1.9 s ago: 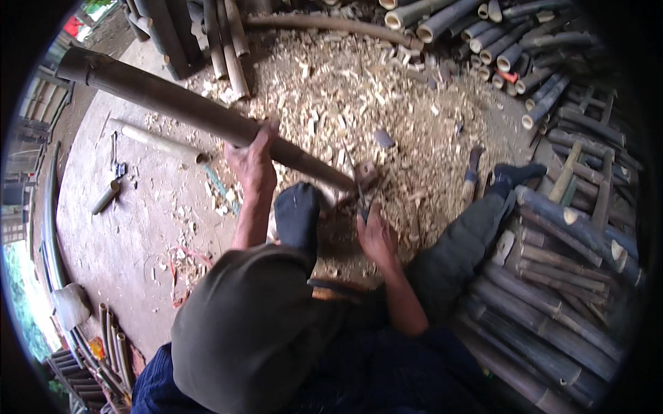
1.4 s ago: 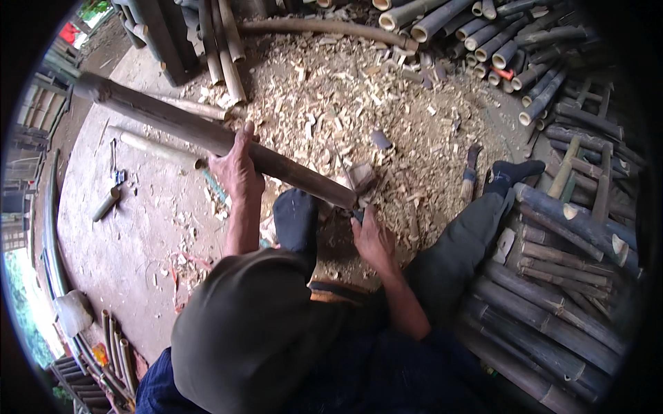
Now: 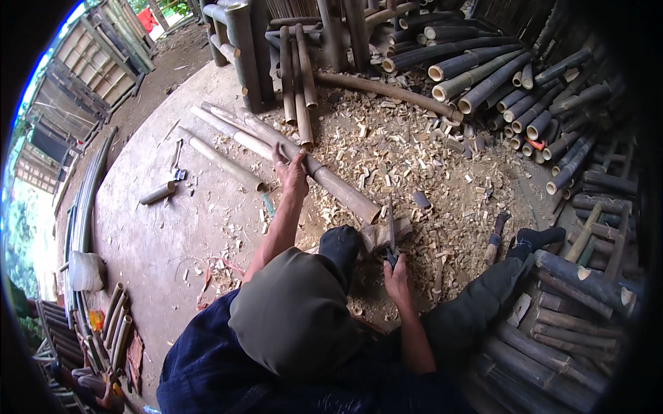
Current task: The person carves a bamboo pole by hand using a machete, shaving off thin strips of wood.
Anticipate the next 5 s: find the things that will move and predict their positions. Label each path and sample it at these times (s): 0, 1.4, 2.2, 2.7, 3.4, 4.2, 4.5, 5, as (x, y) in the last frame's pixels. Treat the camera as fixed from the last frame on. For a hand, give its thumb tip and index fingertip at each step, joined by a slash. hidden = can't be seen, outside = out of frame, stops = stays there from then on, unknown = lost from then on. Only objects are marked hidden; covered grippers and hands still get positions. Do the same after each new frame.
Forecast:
dark brown bamboo pole: (309, 166) (302, 170) (309, 162) (307, 151) (307, 153) (301, 161) (298, 159) (295, 167)
machete with dark handle: (392, 234) (401, 235) (399, 243) (401, 224) (397, 239) (407, 219) (391, 220) (399, 215)
left hand: (303, 150)/(276, 143) (300, 143)/(294, 148) (310, 136)/(303, 140) (320, 131)/(314, 136) (310, 139)/(306, 137) (305, 143)/(295, 143) (305, 146)/(298, 143) (297, 147)/(285, 148)
right hand: (387, 261)/(396, 258) (398, 268)/(408, 264) (399, 264)/(408, 261) (404, 261)/(413, 256) (393, 271)/(405, 267) (393, 261)/(404, 256) stops

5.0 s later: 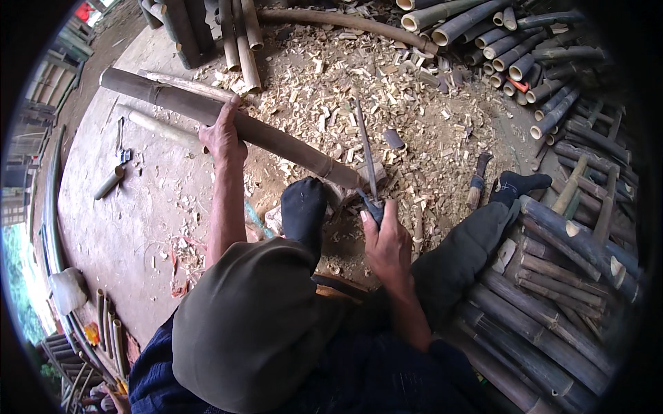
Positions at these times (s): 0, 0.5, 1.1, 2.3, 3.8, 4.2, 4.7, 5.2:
dark brown bamboo pole: (236, 122) (235, 114) (234, 113) (227, 121) (220, 130) (214, 129) (216, 133) (220, 137)
machete with dark handle: (368, 162) (374, 156) (361, 189) (364, 199) (367, 191) (360, 186) (365, 192) (368, 193)
left hand: (234, 99)/(222, 102) (240, 98)/(231, 98) (244, 100)/(235, 96) (236, 107)/(223, 106) (229, 112)/(215, 108) (228, 120)/(214, 107) (221, 109)/(207, 111) (215, 122)/(201, 115)
right hand: (365, 217)/(380, 206) (363, 212)/(377, 203) (361, 217)/(376, 212) (361, 218)/(373, 213) (365, 213)/(378, 208) (361, 216)/(375, 210) (364, 218)/(377, 213) (362, 227)/(376, 224)

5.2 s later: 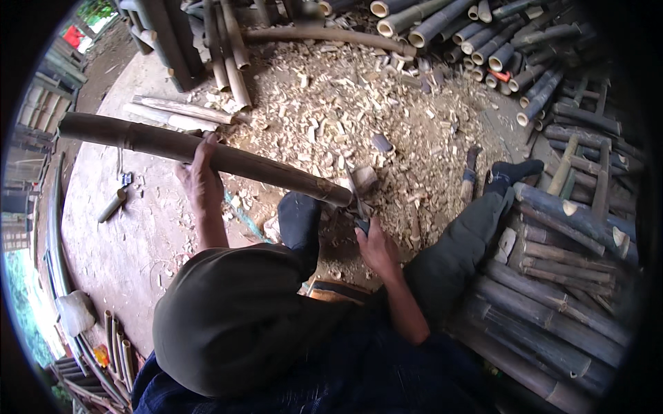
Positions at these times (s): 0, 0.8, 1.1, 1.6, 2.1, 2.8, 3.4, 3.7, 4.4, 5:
dark brown bamboo pole: (209, 154) (221, 72) (225, 68) (215, 77) (203, 98) (201, 100) (195, 103) (194, 102) (214, 141) (241, 116)
machete with dark handle: (355, 194) (368, 145) (343, 167) (356, 172) (365, 170) (346, 177) (368, 168) (346, 195) (379, 186) (366, 185)
left hand: (203, 140)/(190, 135) (281, 127)/(249, 91) (300, 128)/(267, 90) (285, 134)/(255, 94) (258, 138)/(239, 102) (261, 145)/(229, 109) (269, 160)/(219, 123) (267, 158)/(226, 119) (251, 151)/(245, 152) (279, 155)/(266, 158)
right hand: (354, 227)/(367, 223) (368, 217)/(377, 198) (356, 211)/(369, 205) (360, 217)/(372, 206) (363, 219)/(372, 217) (351, 217)/(363, 211) (373, 218)/(383, 216) (358, 224)/(370, 221) (377, 222)/(383, 224) (361, 227)/(379, 210)

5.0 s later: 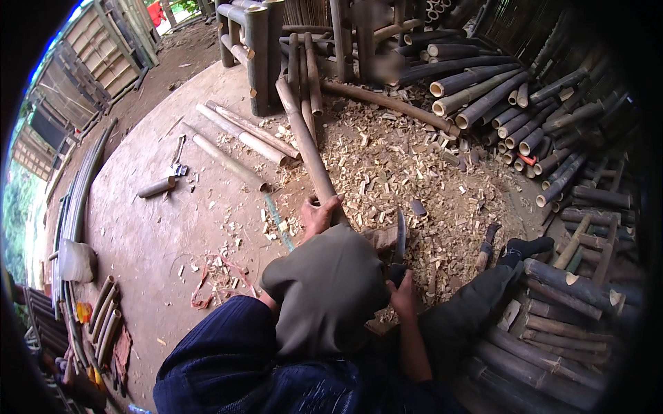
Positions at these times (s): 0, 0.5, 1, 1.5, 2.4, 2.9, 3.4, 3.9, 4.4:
dark brown bamboo pole: (311, 155) (318, 152) (311, 105) (297, 105) stops
machete with dark handle: (400, 243) (398, 245) (398, 255) (394, 246) (390, 248) (381, 258) (380, 248) (389, 241) (409, 275)
curved tan bamboo pole: (392, 102) (392, 102) (392, 102) (392, 102) (392, 102) (400, 110) (386, 130) (363, 30) (311, 132)
left hand: (338, 197)/(324, 197) (339, 180)/(320, 177) (321, 121)/(314, 106) (360, 230)/(356, 207) (398, 136)/(399, 126) (406, 117)/(415, 107) (400, 139)/(407, 131) (367, 16)/(357, 5) (291, 110)/(295, 111)
right hand: (387, 278)/(405, 267) (387, 283)/(403, 271) (387, 288)/(399, 279) (384, 282)/(400, 272) (377, 280)/(394, 275) (376, 284)/(397, 278) (372, 278)/(396, 272) (374, 272)/(400, 269) (399, 274)/(411, 272)

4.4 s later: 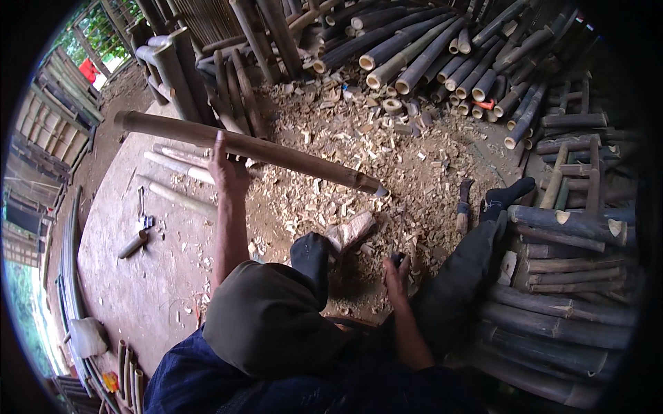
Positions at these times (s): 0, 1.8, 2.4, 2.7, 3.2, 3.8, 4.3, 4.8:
machete with dark handle: (397, 259) (357, 228) (370, 224) (369, 210) (374, 225) (364, 225) (362, 218) (365, 208)
curved tan bamboo pole: (254, 148) (231, 192) (231, 187) (230, 189) (231, 195) (235, 193) (230, 191) (231, 185)
left hand: (225, 136)/(232, 133) (232, 164)/(222, 170) (241, 165)/(221, 166) (237, 171)/(224, 167) (225, 169)/(221, 172) (229, 174)/(217, 171) (229, 174)/(217, 169) (237, 173)/(223, 163)
right hand: (385, 261)/(399, 255) (361, 259)/(372, 256) (363, 258)/(375, 253) (363, 257)/(376, 251) (365, 262)/(377, 256) (366, 260)/(377, 253) (362, 258)/(375, 253) (360, 252)/(373, 249)

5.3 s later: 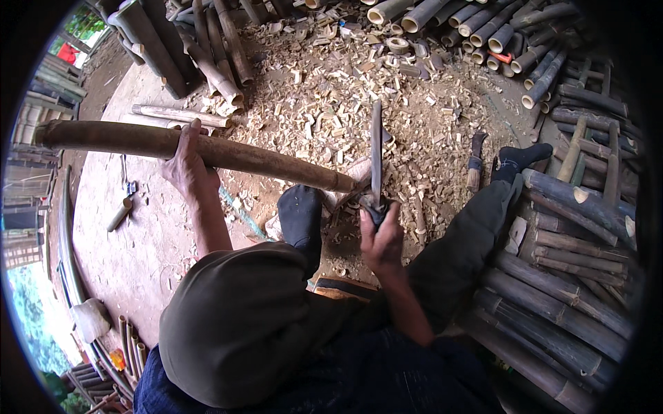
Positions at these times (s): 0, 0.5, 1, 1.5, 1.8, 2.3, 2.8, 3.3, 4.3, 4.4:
machete with dark handle: (376, 164) (361, 197) (352, 184) (356, 170) (359, 193) (353, 185) (361, 167) (367, 154) (362, 158) (367, 147)
curved tan bamboo pole: (199, 148) (200, 146) (196, 156) (196, 155) (196, 153) (192, 157) (191, 158) (187, 155) (179, 174) (185, 168)
left hand: (197, 120)/(189, 123) (195, 127)/(185, 118) (187, 131)/(175, 130) (186, 134)/(172, 125) (181, 138)/(173, 121) (183, 124)/(173, 123) (178, 135)/(165, 129) (185, 134)/(170, 123) (169, 162)/(152, 139) (178, 161)/(158, 132)

